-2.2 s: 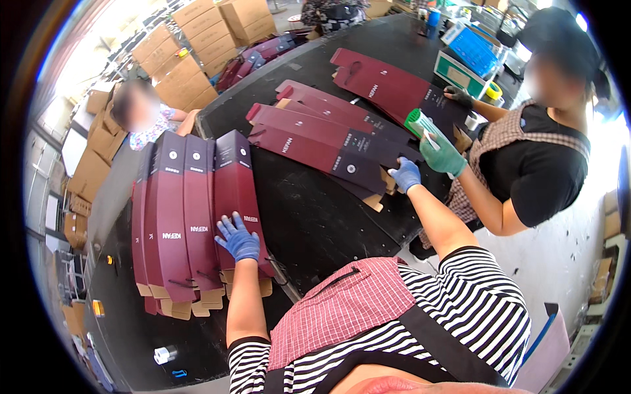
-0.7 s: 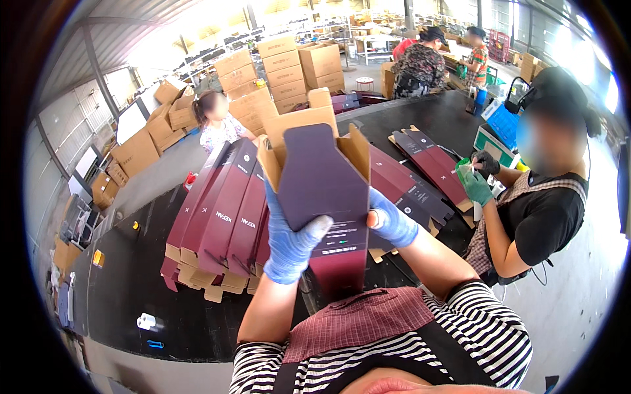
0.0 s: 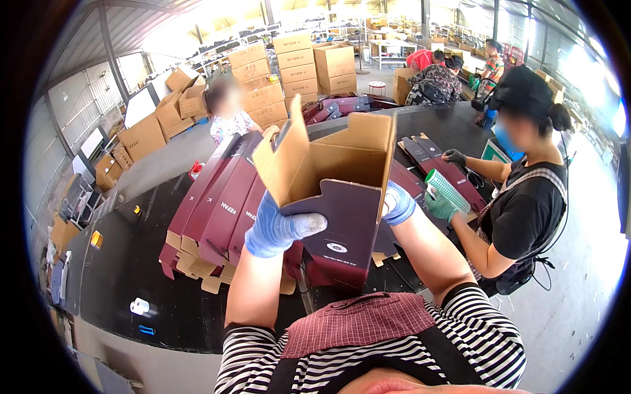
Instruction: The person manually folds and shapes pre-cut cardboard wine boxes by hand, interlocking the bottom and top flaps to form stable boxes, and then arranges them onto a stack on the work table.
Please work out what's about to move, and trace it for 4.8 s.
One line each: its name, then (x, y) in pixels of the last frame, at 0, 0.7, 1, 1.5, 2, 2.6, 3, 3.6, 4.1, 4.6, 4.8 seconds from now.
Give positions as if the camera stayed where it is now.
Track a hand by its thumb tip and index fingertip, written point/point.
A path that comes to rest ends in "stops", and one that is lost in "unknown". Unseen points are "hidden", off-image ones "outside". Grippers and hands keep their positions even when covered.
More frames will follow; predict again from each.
maroon and navy cardboard wine box: (337, 207) (368, 217) (390, 221) (387, 208) (382, 205) (380, 204) (381, 206) (382, 209) (371, 212) stops
left hand: (319, 226)/(314, 161) (368, 245)/(310, 157) (382, 270)/(341, 170) (381, 267)/(365, 190) (379, 259)/(363, 189) (374, 262)/(360, 193) (376, 265)/(363, 196) (373, 257)/(385, 219) (373, 262)/(387, 220) (382, 268)/(378, 222) (383, 270)/(379, 224)
right hand: (375, 207)/(344, 185) (394, 244)/(423, 133) (436, 239)/(436, 120) (420, 185)/(416, 146) (404, 220)/(406, 168) (407, 203)/(411, 161) (422, 218)/(418, 168) (404, 209)/(407, 146) (400, 227)/(376, 201) (403, 227)/(390, 207) (400, 231)/(389, 210)

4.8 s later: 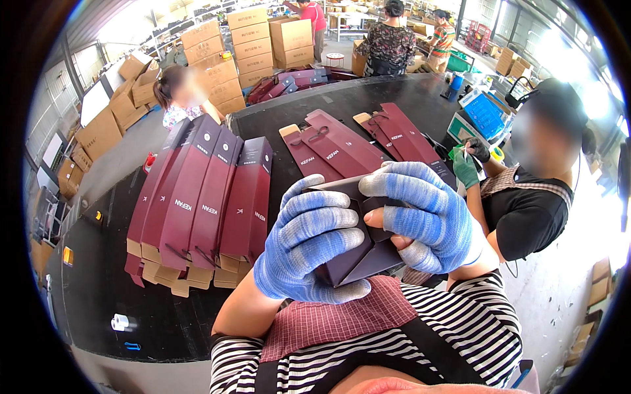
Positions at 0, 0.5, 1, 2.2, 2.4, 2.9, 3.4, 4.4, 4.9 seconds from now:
maroon and navy cardboard wine box: (353, 229) (355, 226) (353, 221) (274, 161) (253, 162) (230, 201) stops
left hand: (370, 285)/(364, 236) (371, 288)/(363, 236) (362, 277)/(354, 231) (278, 188)/(238, 153) (242, 149)/(216, 140) (251, 219)/(247, 190) (282, 248)/(279, 228) (289, 289)/(283, 272) (293, 288)/(287, 271)
right hand: (391, 242)/(376, 215) (392, 245)/(365, 212) (385, 237)/(362, 200) (394, 183)/(391, 168) (382, 219)/(379, 213) (373, 235)/(372, 231) (377, 250)/(384, 236) (391, 238)/(398, 226) (395, 239)/(404, 229)

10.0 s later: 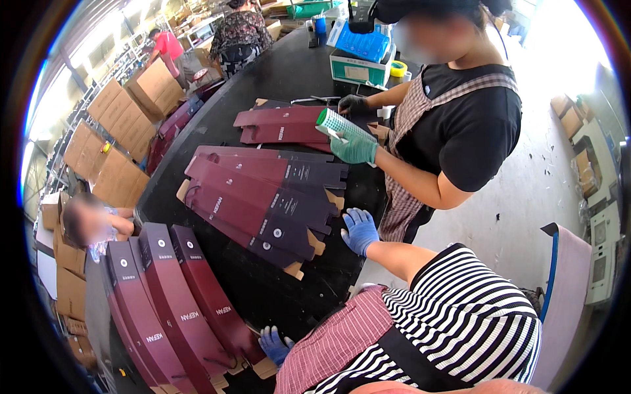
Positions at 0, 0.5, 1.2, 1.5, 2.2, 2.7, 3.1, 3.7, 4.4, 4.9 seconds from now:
left hand: (286, 338)/(273, 327) (286, 336)/(271, 327) (281, 329)/(269, 322) (286, 335)/(274, 325) (289, 339)/(276, 327) (288, 338)/(275, 327) (289, 338)/(275, 327) (291, 336)/(277, 326) (291, 329)/(276, 323) (272, 330)/(270, 326)

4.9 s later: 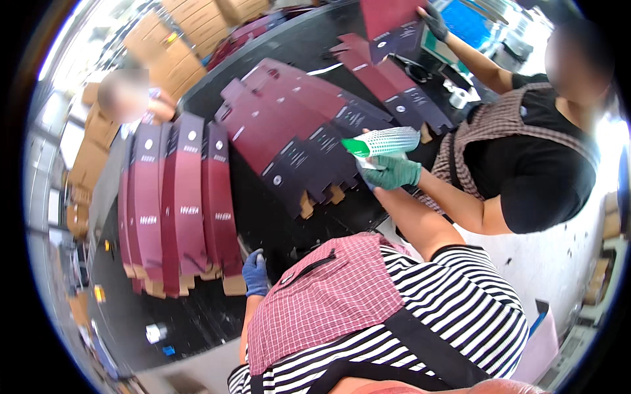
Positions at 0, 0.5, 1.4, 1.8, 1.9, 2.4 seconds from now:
maroon and navy cardboard wine box: (271, 148) (273, 153) (238, 138) (144, 199) (152, 206) (185, 199)
left hand: (260, 257)/(261, 252) (280, 212)/(273, 201) (233, 195)/(221, 173) (110, 268)/(90, 246) (106, 278)/(84, 252) (136, 225)/(112, 186)
right hand: (351, 149)/(354, 138) (328, 161)/(330, 150) (305, 125)/(294, 136) (254, 134)/(248, 116) (208, 157)/(201, 110) (198, 263)/(173, 156)

